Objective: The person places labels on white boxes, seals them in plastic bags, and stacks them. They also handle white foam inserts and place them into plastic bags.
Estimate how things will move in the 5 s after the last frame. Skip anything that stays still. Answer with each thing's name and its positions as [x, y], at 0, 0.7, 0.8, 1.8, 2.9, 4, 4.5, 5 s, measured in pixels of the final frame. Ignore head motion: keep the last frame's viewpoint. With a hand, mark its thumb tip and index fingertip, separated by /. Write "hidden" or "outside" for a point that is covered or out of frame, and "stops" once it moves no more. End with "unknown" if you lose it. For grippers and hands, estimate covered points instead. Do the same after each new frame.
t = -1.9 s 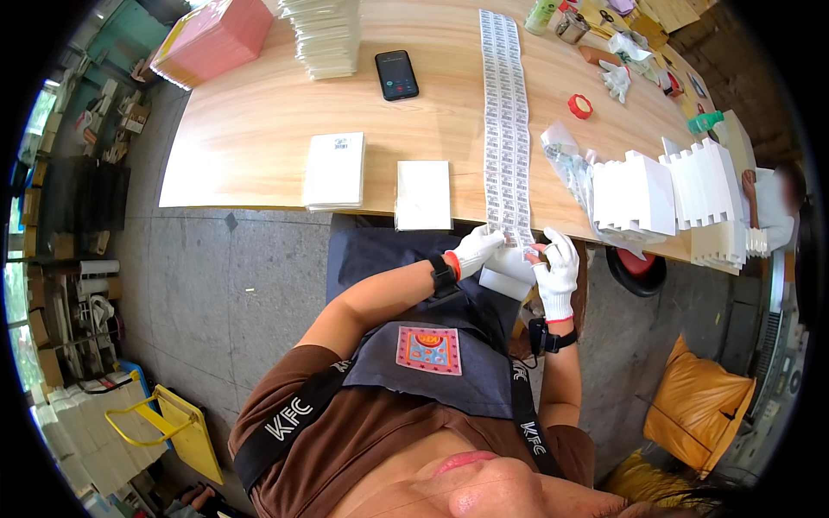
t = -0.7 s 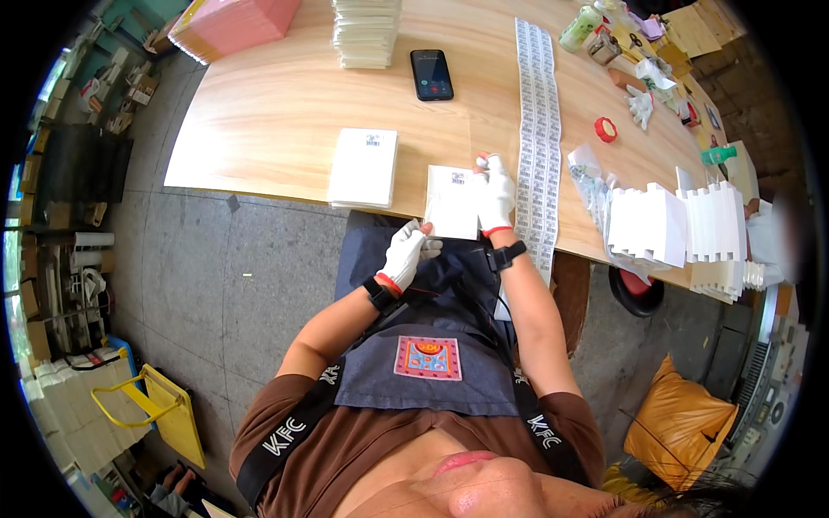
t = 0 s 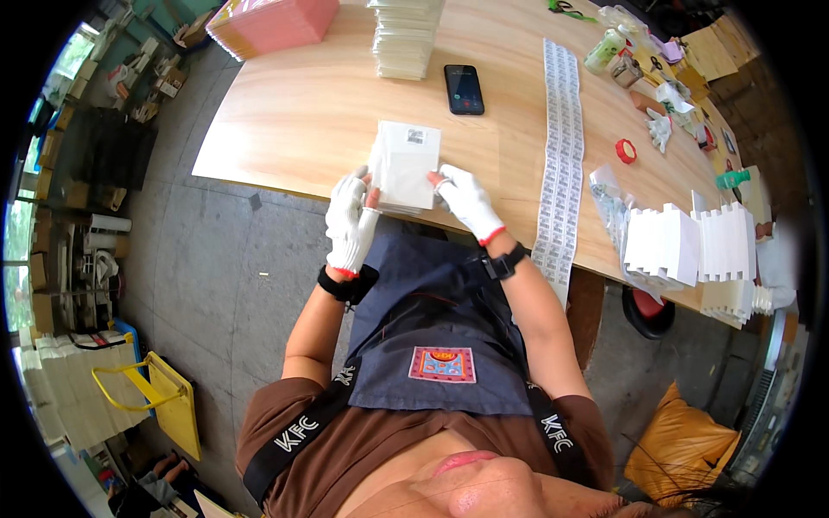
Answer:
bundle of white cards: hidden hidden hidden hidden hidden [487, 268] [512, 238] [507, 214]
left hand: [374, 191]/[366, 174] [431, 239]/[442, 222] [440, 241]/[452, 225] [483, 279]/[499, 268] [523, 281]/[539, 255] [476, 266]/[495, 265] [505, 243]/[512, 231] [484, 219]/[467, 187]
right hand: [431, 178]/[434, 189] [508, 214]/[520, 202] [508, 214]/[521, 201] [673, 270]/[686, 269] [610, 298]/[614, 270] [578, 285]/[574, 282] [544, 277]/[548, 257] [523, 234]/[533, 226]

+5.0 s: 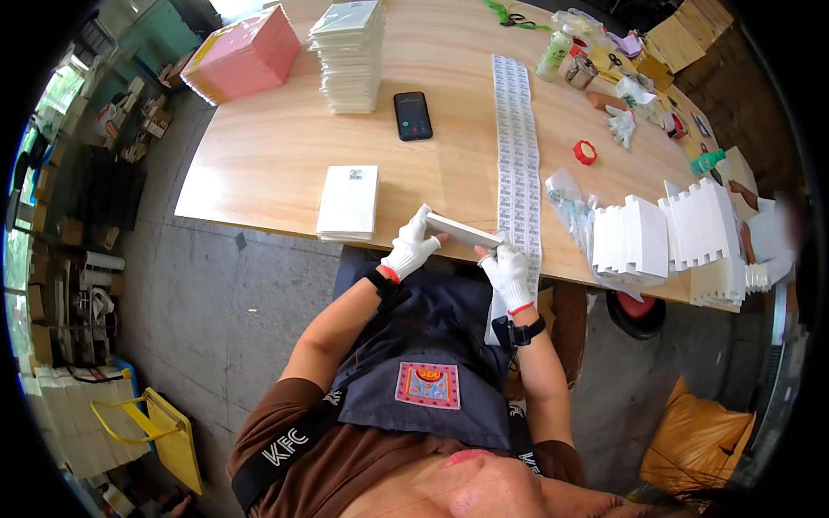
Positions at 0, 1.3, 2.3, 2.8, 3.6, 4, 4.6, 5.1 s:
bundle of white cards: [462, 231] [486, 230] [471, 256] [457, 224] [451, 209] stops
clear self-seal plastic bag: hidden [455, 202] [455, 227] [457, 230] [450, 232] stops
left hand: [441, 239]/[424, 210] [444, 204]/[449, 199] [447, 248]/[451, 237] [448, 280]/[454, 275] [420, 269]/[422, 276] [421, 268]/[426, 274] [420, 270]/[422, 278] [401, 271]/[416, 256]
right hand: [480, 249]/[489, 240] [504, 246]/[502, 242] [484, 281]/[481, 276] [480, 267]/[471, 255] [479, 258]/[478, 263] [468, 240]/[466, 227] [426, 278]/[433, 276] [578, 343]/[583, 342]

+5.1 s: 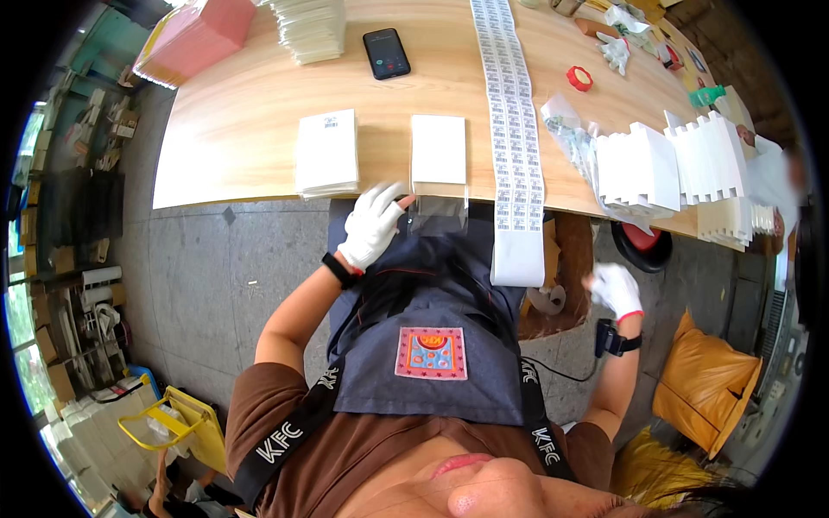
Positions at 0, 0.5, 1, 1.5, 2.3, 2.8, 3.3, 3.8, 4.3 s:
long strip of barcode labels: [513, 110] [513, 110] [513, 110] [513, 110] [526, 108] [514, 106] [506, 91] stops
bundle of white cards: [438, 150] [433, 172] [430, 189] [430, 175] [431, 178] [431, 178] [431, 178] [433, 178] [334, 141]
clear self-seal plastic bag: [438, 174] [432, 177] [430, 189] [430, 174] [431, 178] [431, 178] [431, 178] [433, 178] [334, 141]
small barcode label: hidden hidden hidden hidden [521, 214] [531, 217] [442, 156] [436, 153] [336, 110]
left hand: [395, 218]/[408, 200] [410, 217]/[407, 214] [402, 195]/[402, 205] [398, 195]/[408, 191] [502, 208]/[505, 212] [499, 210]/[503, 211] [434, 225]/[437, 224] [406, 202]/[408, 207] [312, 186]/[309, 176]
right hand: [589, 279]/[595, 277] [454, 211]/[455, 205] [456, 193]/[467, 200] [409, 214]/[418, 186] [517, 224]/[523, 211] [529, 218]/[536, 215] [450, 153]/[453, 153] [456, 144]/[467, 140] [372, 171]/[378, 181]

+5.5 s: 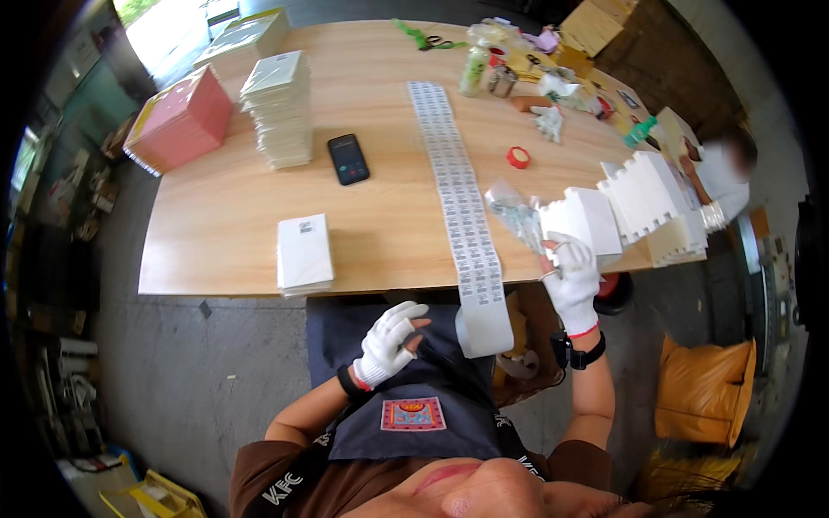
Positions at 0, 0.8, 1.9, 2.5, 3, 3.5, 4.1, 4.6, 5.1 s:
long strip of barcode labels: [456, 184] [462, 189] [459, 168] [444, 197] [471, 182] [476, 189] stops
blank label backing paper piece: hidden [473, 334] [475, 327] [547, 340] [505, 353] hidden hidden hidden hidden
left hand: [419, 338]/[426, 322] [457, 277]/[457, 254] [509, 277]/[514, 275] [494, 251]/[494, 219] [497, 258]/[497, 220] [410, 310]/[413, 285] [393, 351]/[396, 331] [400, 354]/[402, 334] [318, 405]/[312, 399]
right hand: [546, 261]/[552, 247] [503, 315]/[509, 314] [521, 282]/[514, 283] [594, 324]/[589, 324] [537, 331]/[540, 324] [500, 319]/[505, 323] [482, 346]/[487, 342] [479, 356]/[480, 350] [562, 320]/[552, 313]

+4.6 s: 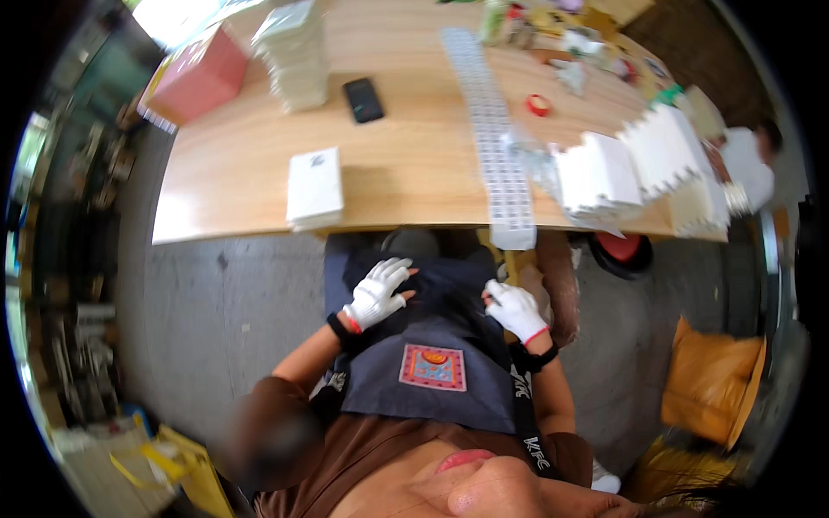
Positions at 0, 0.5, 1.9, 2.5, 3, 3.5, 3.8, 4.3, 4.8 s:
left hand: [409, 294]/[412, 273] [326, 349]/[320, 343] [246, 219]/[266, 225] [215, 316]/[216, 314] [217, 290]/[221, 288] [214, 279]/[220, 275] [239, 298]/[247, 291] [356, 450]/[362, 441] [491, 471]/[494, 470]
right hand: [490, 303]/[492, 297] [576, 262]/[567, 257] [432, 176]/[434, 173] [507, 401]/[518, 400] [442, 465]/[449, 468] outside outside outside outside

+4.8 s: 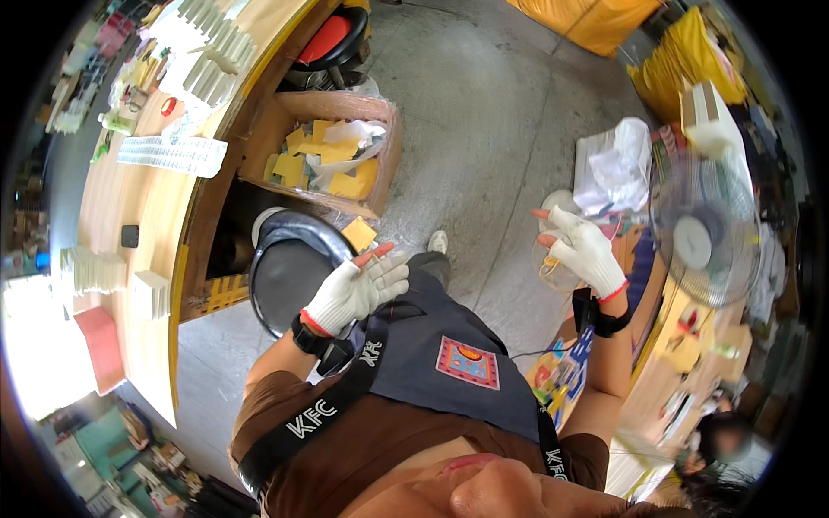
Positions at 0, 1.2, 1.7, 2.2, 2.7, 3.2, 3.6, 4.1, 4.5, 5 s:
left hand: [367, 252]/[391, 246] outside outside outside outside/[259, 6] [261, 1]/[260, 12] outside outside outside outside
right hand: [557, 245]/[546, 220] outside outside outside outside outside outside outside outside outside

